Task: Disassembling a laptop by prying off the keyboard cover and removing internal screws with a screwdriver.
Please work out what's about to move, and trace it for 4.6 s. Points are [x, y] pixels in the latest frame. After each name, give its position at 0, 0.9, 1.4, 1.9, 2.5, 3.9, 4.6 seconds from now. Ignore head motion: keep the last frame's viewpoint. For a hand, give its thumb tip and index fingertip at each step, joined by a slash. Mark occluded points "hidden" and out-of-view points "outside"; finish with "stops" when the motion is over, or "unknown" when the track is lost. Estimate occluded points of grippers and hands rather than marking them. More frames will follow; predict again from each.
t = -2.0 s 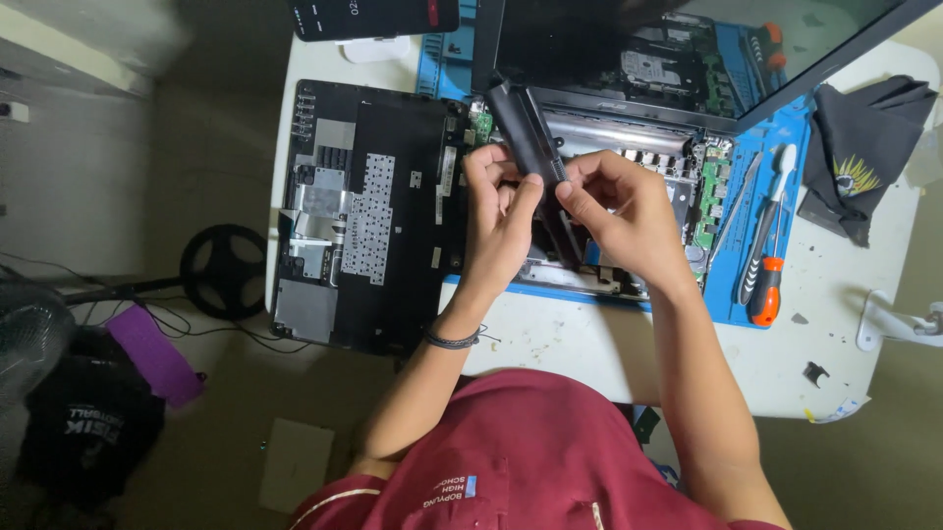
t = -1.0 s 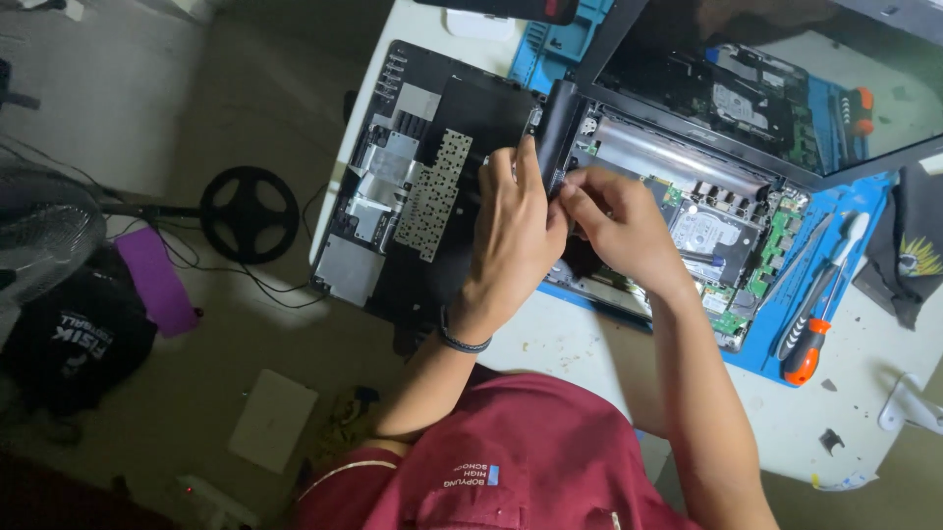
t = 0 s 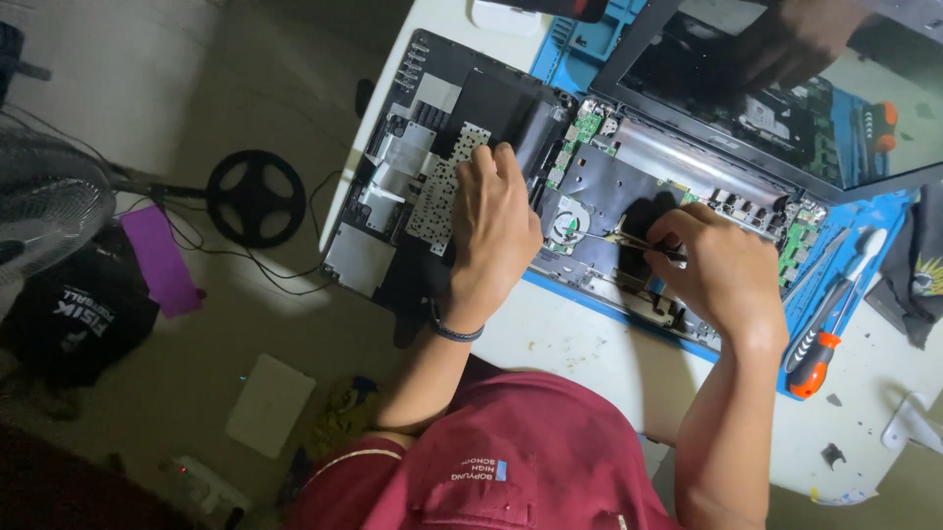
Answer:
long black laptop battery: [530, 159] [521, 182] stops
black precision screwdriver with blue cap: [651, 246] [704, 209] [695, 203] [713, 206] [787, 199] [714, 226] [815, 233]
black plastic insulating sheet: [619, 206] [619, 206] [619, 206] [621, 217] [680, 213] stops
left hand: [518, 206]/[504, 158] [577, 191]/[589, 133] [585, 186]/[602, 135] [610, 170]/[627, 169] [625, 178]/[643, 150] [668, 219]/[690, 198] [662, 194]/[688, 147]
right hand: [653, 255]/[655, 241] [718, 230]/[718, 213] [689, 215]/[702, 191] [705, 211]/[709, 205] [785, 205]/[784, 208] [734, 232]/[720, 226] [915, 244]/[911, 250]

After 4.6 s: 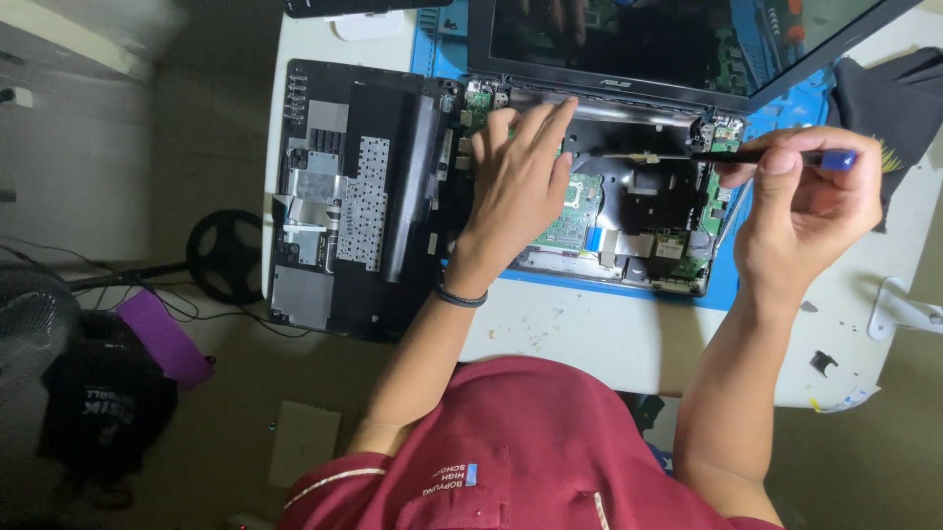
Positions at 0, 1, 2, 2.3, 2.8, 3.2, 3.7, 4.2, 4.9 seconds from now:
black precision screwdriver with blue cap: [704, 156] [754, 162] [706, 160] [695, 159] [691, 145] [665, 135] [680, 140] [682, 115] [690, 124]
black plastic insulating sheet: [616, 165] [625, 157] [601, 207] [596, 205] [599, 206] [597, 207] [598, 211] [605, 213] [608, 210]
left hand: [565, 155]/[572, 102] [583, 135]/[599, 113] [552, 172]/[560, 156] [547, 174]/[554, 156] [551, 173]/[556, 155] [554, 175]/[562, 156] [558, 178]/[565, 159] [579, 202]/[584, 178] [584, 202]/[586, 175]
right hand: [785, 143]/[791, 148] [858, 171]/[861, 170] [771, 152]/[775, 155] [754, 148]/[758, 154] [728, 133]/[758, 104] [692, 120]/[685, 106] [715, 144]/[704, 106] [716, 111]/[762, 80] [721, 136]/[770, 94]

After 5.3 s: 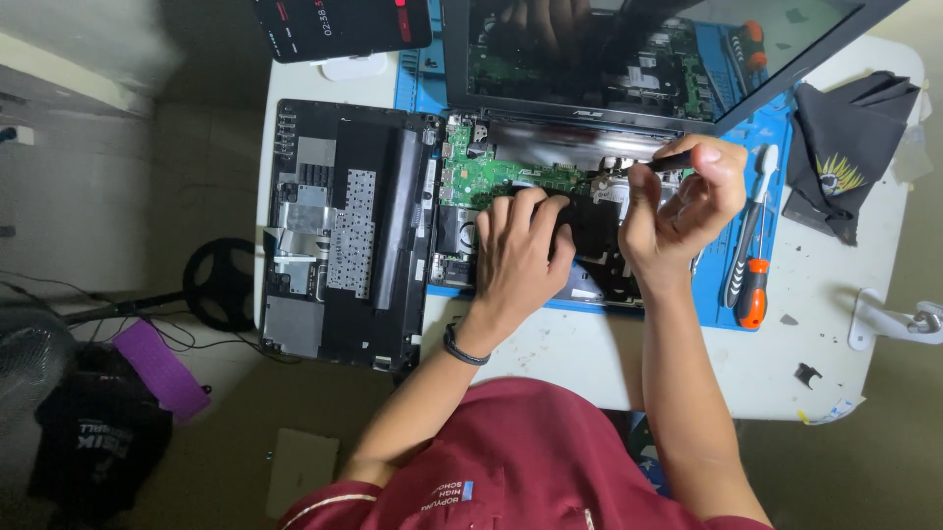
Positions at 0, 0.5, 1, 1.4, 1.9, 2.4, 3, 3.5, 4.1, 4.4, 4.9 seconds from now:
black precision screwdriver with blue cap: [660, 165] [651, 173] [643, 173] [652, 168] [646, 165] [645, 166] [666, 172] [696, 184] [686, 188] [690, 185] [715, 182]
left hand: [563, 228]/[563, 205] [470, 163]/[476, 147] [472, 157]/[477, 157] [506, 174]/[510, 160] [559, 219]/[559, 196] [561, 222]/[559, 198] [563, 216]/[557, 197] [563, 196]/[560, 193] [619, 202]/[613, 197] [619, 205]/[620, 191] [588, 222]/[580, 195]
right hand: [647, 164]/[708, 148] [639, 177]/[697, 158] [630, 176]/[703, 164] [650, 164]/[702, 159] [640, 168]/[703, 153] [681, 175]/[716, 144] [695, 172]/[749, 168] [756, 182]/[843, 168] [733, 184]/[807, 165] [743, 182]/[819, 163] [769, 191]/[839, 191]

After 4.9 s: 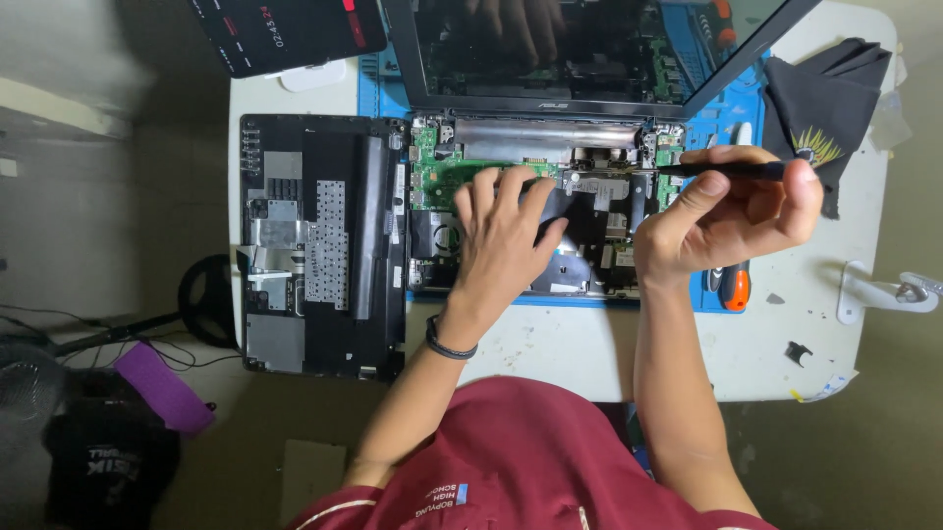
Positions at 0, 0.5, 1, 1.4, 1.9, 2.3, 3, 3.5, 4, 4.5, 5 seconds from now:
black precision screwdriver with blue cap: [672, 169] [660, 167] [654, 168] [649, 169] [630, 148] [626, 151] [635, 162] [646, 163] stops
black plastic insulating sheet: [563, 224] [521, 215] [494, 211] [484, 205] stops
left hand: [559, 216]/[548, 190] [538, 217]/[534, 180] [549, 214]/[544, 195] [536, 217]/[548, 194] [565, 217]/[561, 192] stops
right hand: [727, 174]/[793, 170] [699, 170]/[746, 167] [692, 182]/[728, 173] [681, 176]/[727, 166] [648, 143]/[690, 123] [635, 155]/[673, 137] [672, 172]/[705, 148] [682, 178]/[723, 158] [661, 159]/[711, 167] [681, 179]/[726, 154] [679, 170]/[737, 152]

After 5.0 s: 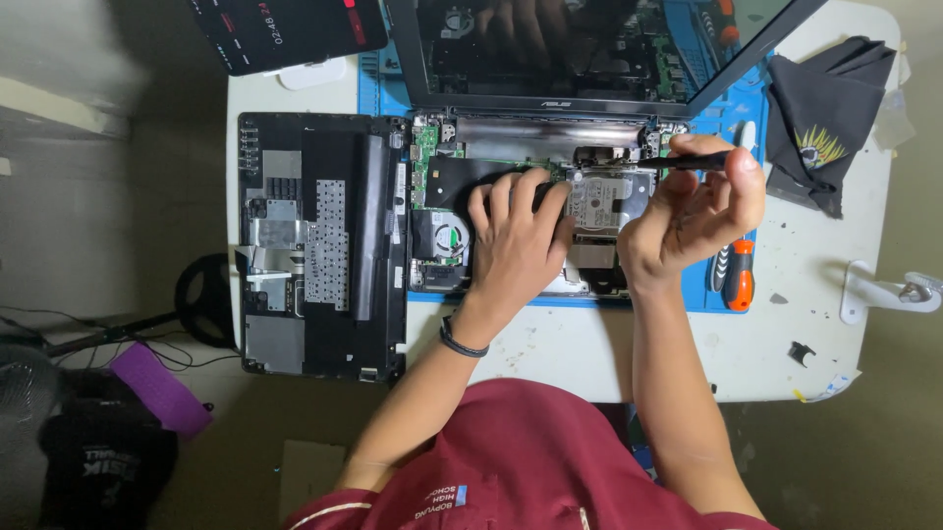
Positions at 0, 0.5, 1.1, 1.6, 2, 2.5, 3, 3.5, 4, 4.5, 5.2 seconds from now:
black precision screwdriver with blue cap: [656, 162] [656, 165] [680, 180] [657, 187] [681, 191] [721, 167] [716, 164] [711, 162] [702, 153] stops
left hand: [568, 215]/[565, 191] [568, 215]/[566, 190] [557, 202]/[558, 198] [596, 209]/[587, 206] [616, 210]/[610, 200] [565, 212]/[583, 194] [553, 224]/[580, 195] stops
right hand: [687, 170]/[746, 151] [681, 164]/[735, 168] [744, 174]/[838, 157] [695, 181]/[765, 152] [737, 188]/[810, 166] [763, 175]/[818, 168] [761, 171]/[823, 158] [752, 173]/[803, 155] [734, 145]/[780, 138] [729, 162]/[759, 138] [734, 178]/[788, 142]

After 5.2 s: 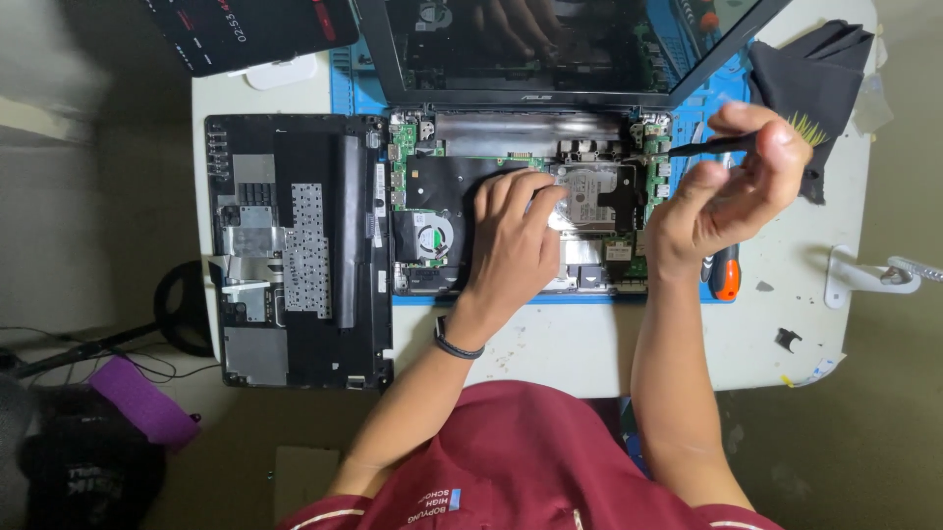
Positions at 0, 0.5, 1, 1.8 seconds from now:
right hand: [721, 171]/[775, 133] [732, 174]/[778, 133] [748, 157]/[783, 133] [735, 158]/[785, 137]

